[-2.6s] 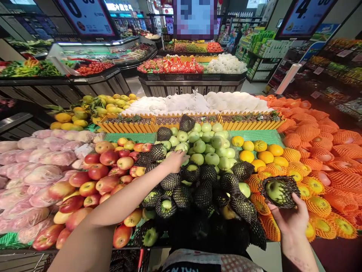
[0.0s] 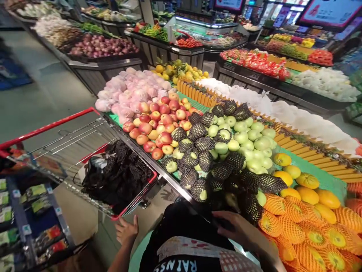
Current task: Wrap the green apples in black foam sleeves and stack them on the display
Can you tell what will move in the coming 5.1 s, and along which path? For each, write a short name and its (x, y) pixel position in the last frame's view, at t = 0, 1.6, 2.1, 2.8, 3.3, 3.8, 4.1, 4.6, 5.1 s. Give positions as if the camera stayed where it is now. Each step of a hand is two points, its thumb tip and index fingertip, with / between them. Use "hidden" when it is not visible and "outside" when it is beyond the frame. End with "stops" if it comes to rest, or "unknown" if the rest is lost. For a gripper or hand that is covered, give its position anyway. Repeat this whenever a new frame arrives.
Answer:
green apple in black foam sleeve: (235, 161) (208, 162) (226, 157) (234, 130) stops
black foam net sleeve: hidden hidden hidden (161, 145) (204, 211) outside (236, 233) outside outside
green apple in black foam sleeve: hidden hidden hidden hidden hidden (252, 206) (251, 206) (321, 265) (267, 232)
right hand: (218, 230)/(212, 214) (203, 170)/(206, 156) (218, 158)/(230, 148) (226, 132)/(232, 124) unknown

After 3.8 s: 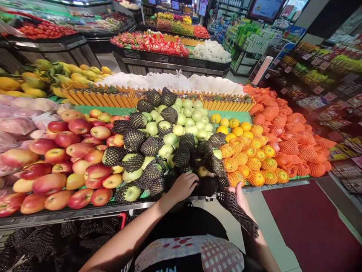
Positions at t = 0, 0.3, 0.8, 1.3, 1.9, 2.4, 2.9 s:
black foam net sleeve: (238, 212) (217, 189) (255, 198) (241, 201) (229, 188) (219, 177) (219, 182)
green apple in black foam sleeve: (214, 164) (214, 164) (256, 165) (229, 172) (201, 168) hidden hidden
pale apple in clear plastic wrap: (204, 172) (204, 172) (205, 171) (206, 171) (180, 167) (195, 172) (198, 181)
left hand: (196, 183)/(198, 181) (204, 174)/(206, 170) (207, 170)/(211, 167) (203, 178)/(209, 165) (180, 167)/(179, 158) (182, 170)/(201, 167) (185, 176)/(201, 175)
right hand: (230, 181)/(220, 191) (213, 172)/(217, 157) (248, 168)/(251, 161) (223, 178)/(228, 166) (199, 179)/(204, 164) (225, 154)/(219, 162) (210, 165)/(212, 173)

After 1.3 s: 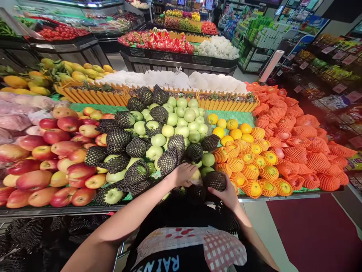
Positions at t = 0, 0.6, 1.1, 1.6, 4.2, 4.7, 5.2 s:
black foam net sleeve: (226, 215) (212, 201) (198, 188) (200, 192) (189, 192) (179, 185) (184, 185)
green apple in black foam sleeve: (215, 181) (188, 173) hidden hidden hidden hidden hidden
pale apple in clear plastic wrap: (194, 176) (161, 172) (179, 178) (180, 189) (183, 188) (179, 185) (184, 185)
left hand: (190, 184)/(198, 170) (158, 173)/(161, 162) (163, 175)/(186, 173) (163, 184)/(186, 181) unknown
right hand: (209, 187)/(217, 173) (185, 185)/(194, 169) (208, 161)/(202, 170) (193, 172)/(195, 181) (184, 176)/(190, 178) (191, 182)/(183, 168) (178, 202)/(183, 173)

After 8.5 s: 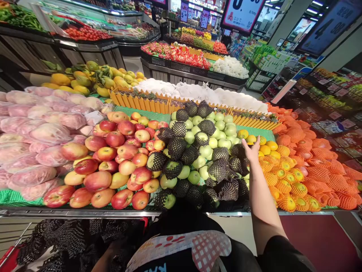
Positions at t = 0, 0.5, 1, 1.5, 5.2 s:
black foam net sleeve: hidden hidden (208, 206) (229, 213) hidden
right hand: (241, 140)/(258, 136) (250, 148)/(268, 138) (230, 199)/(219, 189) (246, 192)/(234, 198) (258, 241)/(255, 232)

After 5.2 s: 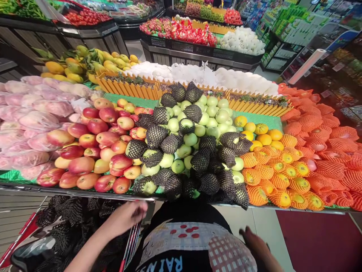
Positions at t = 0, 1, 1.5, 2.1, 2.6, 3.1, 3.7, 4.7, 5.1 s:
green apple: (178, 166) (181, 169) (194, 178) (194, 181) (195, 187) (192, 188) (193, 190) (196, 191) (198, 185)
black foam net sleeve: hidden (211, 199) (195, 213) (204, 203) (206, 200) (203, 204) (198, 201) (196, 192) (198, 187)
left hand: (148, 212)/(147, 213) (191, 177)/(181, 163) (195, 183)/(191, 168) (195, 187)/(195, 176) (200, 191)/(200, 180) (193, 190)/(193, 177) (183, 182)/(184, 184) (186, 175)/(184, 174) (189, 189)/(193, 171)
right hand: (237, 234)/(237, 225) (215, 186)/(217, 177) (192, 200)/(195, 191) (202, 185)/(206, 180) (200, 185)/(202, 186) (200, 182)/(193, 180) (199, 191)/(190, 179) (207, 174)/(202, 172) (207, 175)/(203, 173)

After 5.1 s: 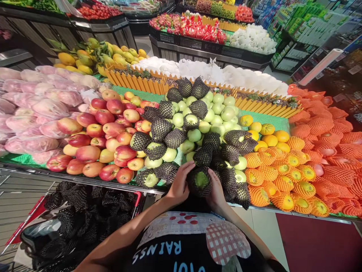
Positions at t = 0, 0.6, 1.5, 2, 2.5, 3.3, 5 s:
green apple: (200, 181) (180, 164) (182, 162) (182, 162) (182, 162) (182, 162) hidden
black foam net sleeve: (200, 182) (180, 164) (182, 162) (182, 162) (182, 162) (182, 162) hidden
black foam net sleeve: hidden hidden hidden hidden (99, 194) (170, 205) hidden
left hand: (191, 183)/(195, 166) (180, 172)/(179, 155) (95, 193)/(88, 193) unknown
right hand: (209, 171)/(205, 169) (212, 173)/(212, 167) (187, 177)/(184, 176) (165, 177)/(159, 176) (166, 172)/(162, 172) unknown

